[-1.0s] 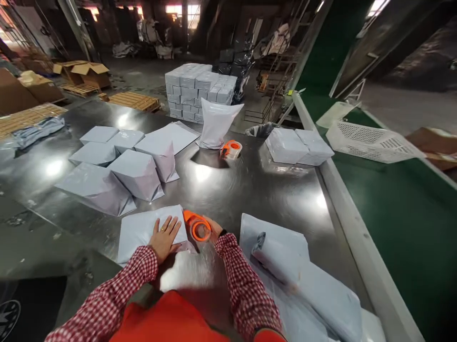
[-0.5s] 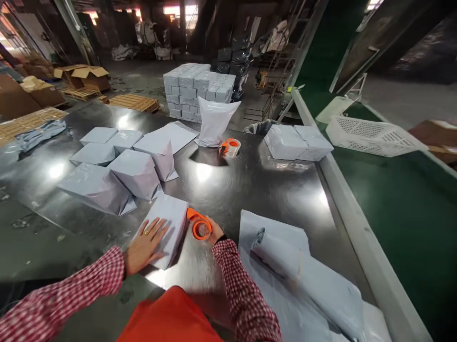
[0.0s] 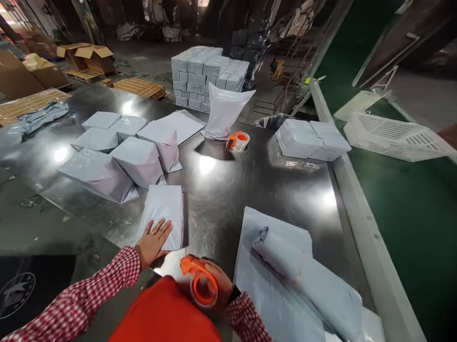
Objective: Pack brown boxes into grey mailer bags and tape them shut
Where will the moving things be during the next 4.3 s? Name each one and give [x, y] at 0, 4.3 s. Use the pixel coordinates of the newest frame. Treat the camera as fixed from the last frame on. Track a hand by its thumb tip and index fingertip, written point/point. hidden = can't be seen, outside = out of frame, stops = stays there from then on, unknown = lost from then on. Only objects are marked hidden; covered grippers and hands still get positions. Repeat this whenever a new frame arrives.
filled grey mailer bag: [162, 219] [150, 228]
orange tape dispenser: [201, 280] [200, 235]
left hand: [167, 248]/[173, 227] [142, 205]/[138, 211]
right hand: [207, 256]/[199, 258] [197, 236]/[192, 228]

